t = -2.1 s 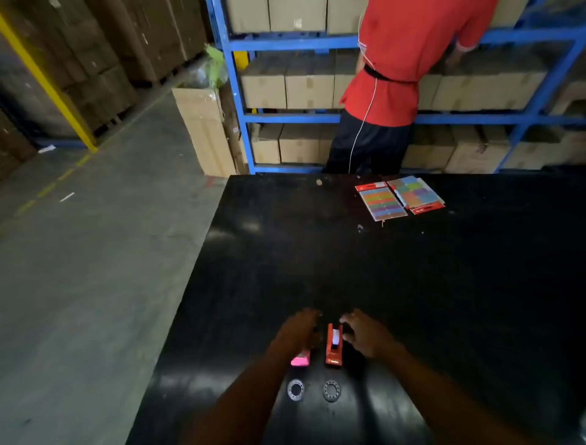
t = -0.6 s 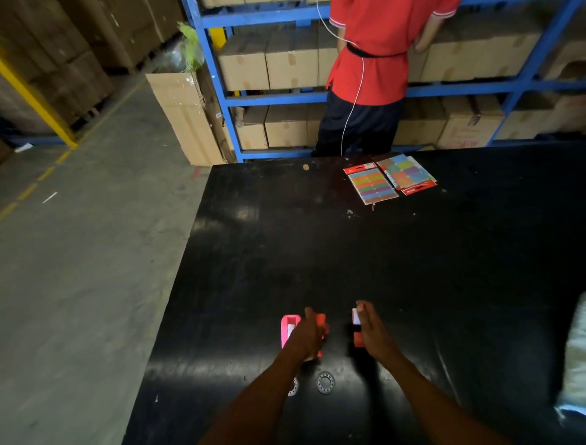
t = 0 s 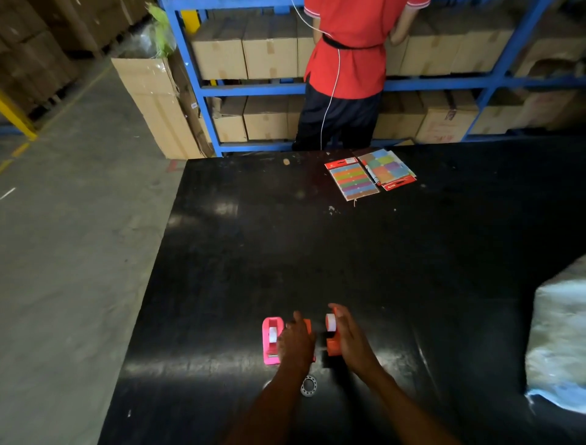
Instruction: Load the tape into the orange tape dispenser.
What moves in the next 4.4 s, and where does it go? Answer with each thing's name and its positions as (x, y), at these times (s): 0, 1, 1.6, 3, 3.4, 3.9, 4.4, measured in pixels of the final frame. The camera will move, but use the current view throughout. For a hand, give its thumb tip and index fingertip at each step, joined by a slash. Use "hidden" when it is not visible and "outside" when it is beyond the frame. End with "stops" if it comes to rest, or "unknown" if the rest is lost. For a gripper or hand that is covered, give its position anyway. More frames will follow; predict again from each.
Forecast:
orange tape dispenser body: (334, 338) (360, 349) (370, 366) (335, 388) (335, 384) (335, 373) (335, 377)
white tape roll: (331, 322) (330, 343) (339, 363) hidden hidden hidden hidden
clear tape roll: (309, 385) (309, 385) hidden (321, 377) (322, 373) (326, 360) (325, 360)
left hand: (311, 329)/(296, 313) (334, 351)/(329, 337) (340, 370)/(336, 349) (334, 390)/(325, 371) (333, 385)/(324, 368) (323, 368)/(323, 356) (330, 380)/(325, 361)
right hand: (337, 315)/(328, 305) (364, 329)/(359, 316) (375, 347)/(368, 335) (330, 365)/(325, 353) (331, 359)/(325, 352) (335, 350)/(330, 341) (331, 352)/(322, 345)

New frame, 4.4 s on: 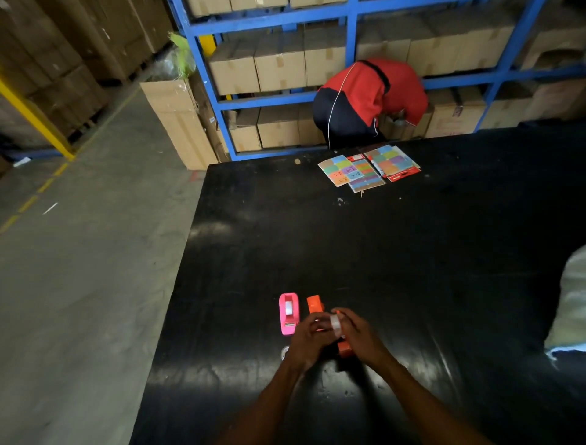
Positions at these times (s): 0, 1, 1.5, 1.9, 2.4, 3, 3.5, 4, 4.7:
orange tape dispenser body: (343, 336) (349, 300) (348, 300) (341, 308) (325, 309) (320, 312) (318, 311) (314, 301) (305, 300)
orange dispenser side piece: (315, 307) (325, 301) (336, 301) (333, 305) (322, 306) (317, 308) (315, 307) (313, 297) (305, 295)
clear tape roll: (335, 325) (349, 302) (348, 297) (339, 297) (327, 295) (323, 297) (322, 296) (320, 286) (311, 284)
left hand: (339, 335)/(334, 321) (321, 305)/(317, 294) (337, 301)/(335, 296) (344, 300)/(339, 292) (329, 299)/(330, 293) (322, 298)/(325, 299) (320, 296)/(324, 295) (316, 282)/(331, 288) (308, 280)/(323, 288)
right hand: (340, 315)/(332, 310) (355, 298)/(349, 291) (352, 292)/(345, 286) (346, 292)/(337, 284) (335, 287)/(325, 281) (330, 290)/(321, 288) (329, 288)/(319, 288) (329, 276)/(320, 275) (314, 294)/(310, 278)

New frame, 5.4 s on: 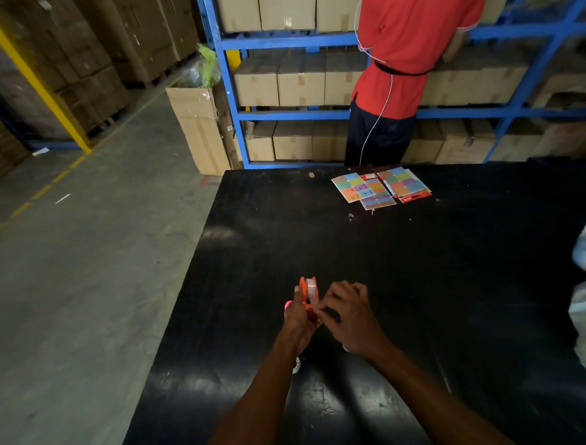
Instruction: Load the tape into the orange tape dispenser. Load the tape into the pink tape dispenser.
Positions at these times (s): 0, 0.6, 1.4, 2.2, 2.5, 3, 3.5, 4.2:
orange tape dispenser body: (309, 299) (316, 291) (334, 309) stops
orange dispenser side piece: (304, 296) (310, 290) (329, 308) (327, 314) stops
clear tape roll: (311, 290) (315, 283) (334, 302) (331, 308) stops
left hand: (301, 287)/(317, 297) (306, 283)/(321, 294) (329, 307)/(329, 303) (337, 312)/(335, 304) (322, 310)/(324, 297) (287, 335)/(282, 300) (296, 336)/(289, 295) (288, 325)/(280, 292)
right hand: (318, 310)/(320, 310) (326, 311)/(328, 314) (338, 310)/(333, 304) (330, 311)/(331, 318) (348, 306)/(345, 305) (303, 315)/(302, 309) (293, 317)/(293, 306) (299, 319)/(297, 312)

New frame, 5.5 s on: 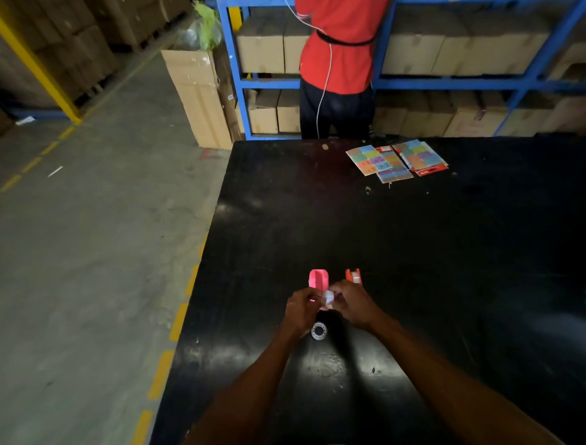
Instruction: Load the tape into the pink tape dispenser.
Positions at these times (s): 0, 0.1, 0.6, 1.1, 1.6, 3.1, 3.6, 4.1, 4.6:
white tape roll: (329, 297) (326, 298) (344, 322) hidden hidden (344, 329) stops
clear tape roll: (319, 331) (319, 331) (319, 331) (319, 331) (313, 318) (320, 305) (323, 292) (321, 281) (319, 280)
small clear tape spindle: (322, 298) (320, 299) (306, 302) (299, 303) (295, 306) (317, 305) (323, 292) hidden hidden
left hand: (322, 299)/(325, 298) (317, 300)/(321, 301) (301, 305)/(304, 305) (292, 306)/(296, 305) (291, 308)/(296, 310) (313, 311)/(316, 308) (310, 297)/(311, 295) (314, 286)/(307, 266) (310, 291)/(312, 268)
right hand: (331, 302)/(332, 305) (324, 302)/(328, 303) (342, 328)/(344, 315) (327, 315)/(335, 313) (313, 318)/(314, 317) (321, 314)/(320, 294) (322, 301)/(322, 285) (319, 285)/(318, 274) (316, 286)/(318, 277)

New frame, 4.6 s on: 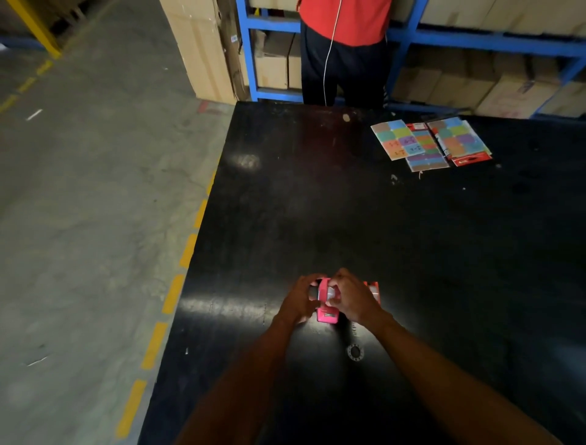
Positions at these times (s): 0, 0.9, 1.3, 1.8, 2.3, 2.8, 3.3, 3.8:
white tape roll: (389, 335) (389, 335) (389, 335) (389, 335) (390, 335) (386, 352) (337, 348) (305, 296)
white tape roll: (355, 351) (355, 351) (355, 351) (355, 351) (355, 351) (357, 361) (305, 336) (278, 296)
left hand: (320, 308)/(323, 279) (326, 308)/(324, 279) (331, 309)/(324, 280) (331, 303)/(324, 275) (346, 333)/(344, 322) (363, 370)/(364, 352) (314, 350)/(307, 334) (281, 302)/(280, 290)
right hand: (327, 302)/(330, 289) (327, 319)/(326, 318) (330, 316)/(327, 317) (331, 332)/(326, 325) (394, 349)/(396, 348) (393, 357)/(386, 343) (337, 358)/(334, 343) (307, 302)/(304, 288)

